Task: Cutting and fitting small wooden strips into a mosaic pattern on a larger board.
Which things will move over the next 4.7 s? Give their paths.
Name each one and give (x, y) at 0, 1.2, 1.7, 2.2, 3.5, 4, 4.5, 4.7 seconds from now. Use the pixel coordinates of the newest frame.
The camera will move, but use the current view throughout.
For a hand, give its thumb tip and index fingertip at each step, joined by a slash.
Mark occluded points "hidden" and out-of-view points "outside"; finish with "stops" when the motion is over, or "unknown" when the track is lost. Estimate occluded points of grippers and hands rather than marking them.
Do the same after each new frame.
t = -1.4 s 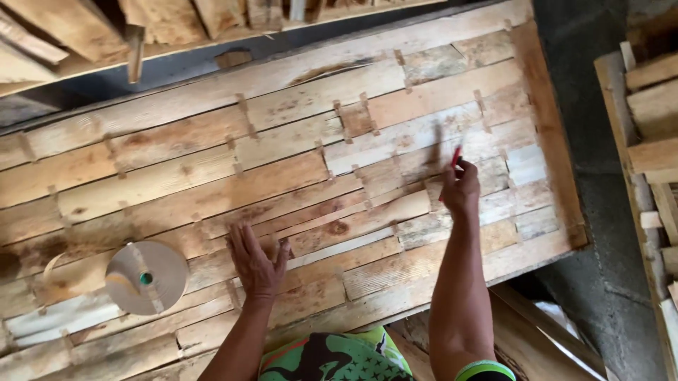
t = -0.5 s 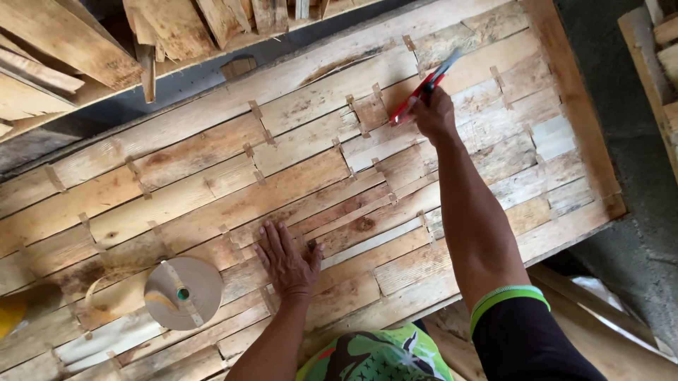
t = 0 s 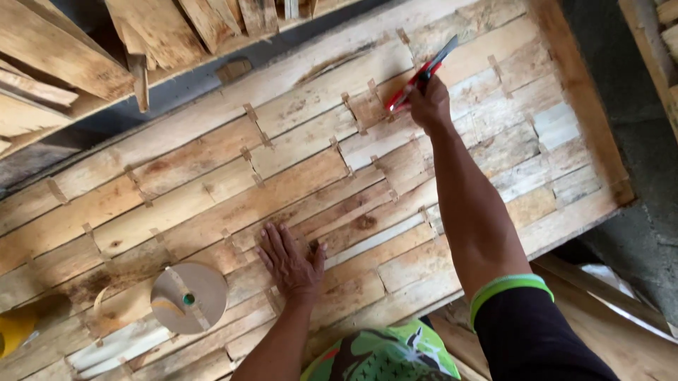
red utility knife: (423, 75) (419, 81) (407, 72) (406, 83) (433, 112) (459, 139) (453, 137) (435, 155)
right hand: (408, 90)/(414, 88) (407, 101)/(412, 97) (396, 90)/(402, 87) (396, 99)/(402, 95) (416, 116)/(423, 112) (437, 140)/(442, 138) (439, 136)/(440, 135) (422, 162)/(418, 161)

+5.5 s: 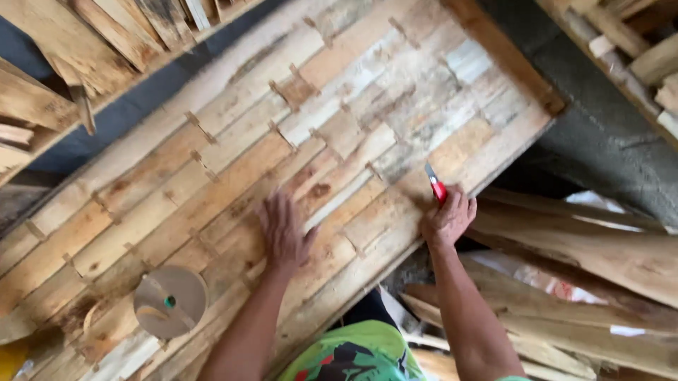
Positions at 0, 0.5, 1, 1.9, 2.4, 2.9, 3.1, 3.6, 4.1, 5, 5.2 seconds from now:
red utility knife: (439, 190) (441, 191) (441, 190) (437, 189) (463, 183) (464, 180) (468, 173) (471, 174) stops
left hand: (318, 226)/(288, 196) (358, 271)/(368, 219) (368, 269)/(373, 215) (412, 283)/(418, 229) (409, 243)/(395, 197) (407, 260)/(394, 212) (404, 264)/(395, 210) (417, 230)/(402, 188) (428, 250)/(429, 206) (389, 295)/(375, 247) (379, 313)/(369, 258)
right hand: (442, 202)/(445, 187) (442, 199)/(448, 189) (441, 202)/(446, 187) (439, 201)/(446, 188) (459, 198)/(469, 182) (460, 193)/(469, 181) (464, 190)/(474, 176) (464, 192)/(476, 178) (468, 190)/(478, 176) (468, 188)/(478, 173) (469, 185)/(477, 172)

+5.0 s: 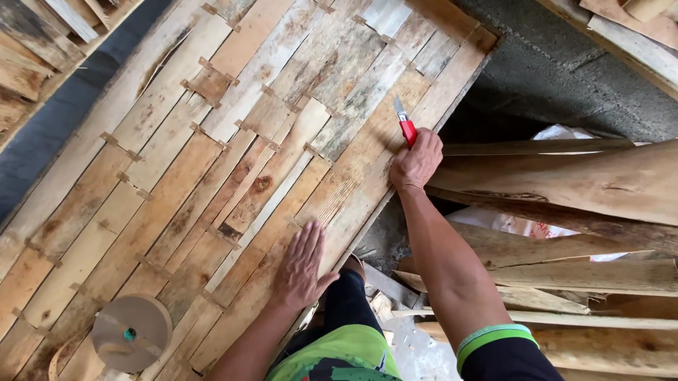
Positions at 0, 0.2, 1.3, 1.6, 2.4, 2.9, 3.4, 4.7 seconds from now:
red utility knife: (409, 131) (410, 128) (420, 128) (421, 116) (427, 120) (436, 281) (461, 287) (438, 263)
left hand: (339, 272)/(319, 227) (329, 293)/(313, 239) (333, 275)/(317, 227) (329, 253)/(314, 208) (293, 282)/(267, 225) (250, 241)/(213, 211) (240, 243)/(196, 212) (243, 309)/(206, 286)
right hand: (409, 149)/(415, 130) (410, 145)/(415, 130) (418, 144)/(423, 135) (425, 126)/(429, 120) (428, 122)/(430, 118) (425, 286)/(432, 283) (479, 305)/(468, 301) (454, 303)/(455, 291)

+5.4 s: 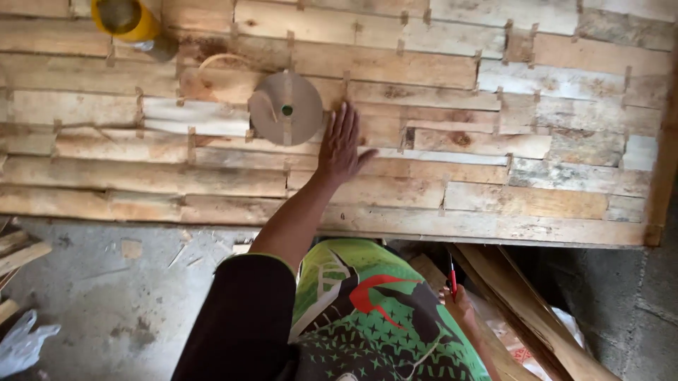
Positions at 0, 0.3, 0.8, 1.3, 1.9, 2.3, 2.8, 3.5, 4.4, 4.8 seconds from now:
red utility knife: (452, 282) (457, 302) (446, 318) (431, 305) (398, 311) (458, 269) (563, 194) (555, 151) (569, 156) (570, 161)
left hand: (378, 150)/(355, 109) (384, 117)/(357, 80) (384, 129)/(364, 82) (381, 151)/(373, 105) (386, 112)/(367, 72) (410, 115)/(390, 74) (454, 133)/(443, 93) (462, 126)/(440, 85) (522, 125)/(538, 91) (521, 121)/(537, 86)
right hand: (445, 288)/(448, 283) (447, 307)/(452, 305) (443, 314)/(446, 312) (426, 312)/(428, 306) (391, 316)/(395, 312) (451, 275)/(455, 273) (557, 197)/(557, 195) (554, 164)/(560, 157) (567, 165)/(582, 159) (565, 172)/(586, 163)

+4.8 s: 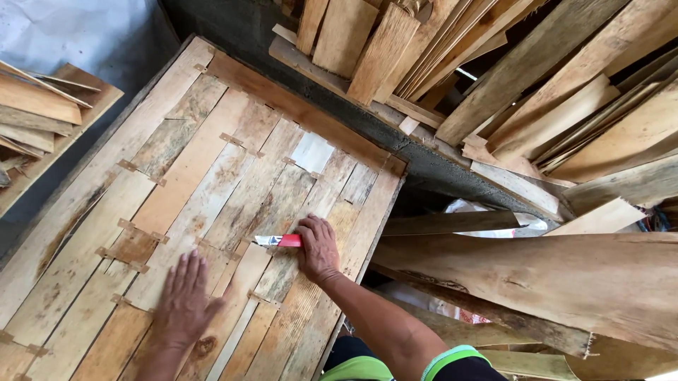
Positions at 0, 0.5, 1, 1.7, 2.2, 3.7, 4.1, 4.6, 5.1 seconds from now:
red utility knife: (289, 240) (301, 232) (304, 231) stops
left hand: (218, 295)/(191, 254) (230, 265)/(193, 239) (218, 242)/(169, 226) (188, 240)/(128, 240) (190, 240)/(128, 242) (194, 234)/(138, 213) (207, 249)/(159, 216) (226, 258)/(179, 227) (255, 261)/(223, 227)
right hand: (299, 246)/(297, 229) (301, 236)/(300, 222) (310, 234)/(303, 220) stops

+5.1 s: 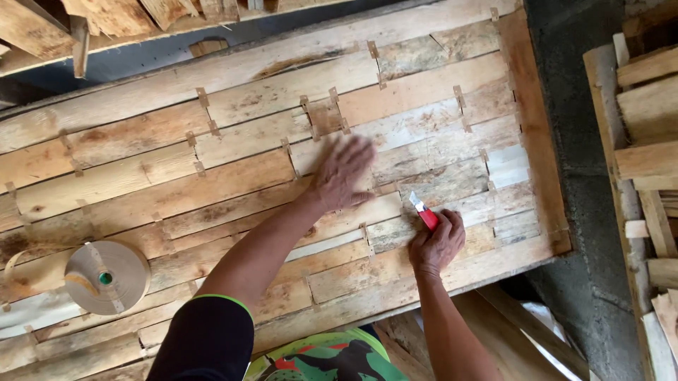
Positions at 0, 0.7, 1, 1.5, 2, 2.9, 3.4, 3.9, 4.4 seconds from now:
red utility knife: (428, 218) (427, 214) (434, 216) (516, 131) (507, 72) (494, 55) (489, 57) (488, 58) (490, 42)
left hand: (378, 201)/(377, 154) (396, 211)/(384, 165) (400, 211)/(383, 169) (402, 220)/(381, 180) (404, 217)/(383, 179) (404, 213)/(384, 177) (405, 211)/(385, 176) stops
right hand: (426, 219)/(437, 212) (427, 220)/(437, 209) (431, 218)/(444, 209) (491, 129)/(489, 124) (480, 91)/(487, 86) (470, 78)/(475, 77) (472, 85)/(474, 78) (471, 85)/(472, 83) (484, 60)/(473, 60)

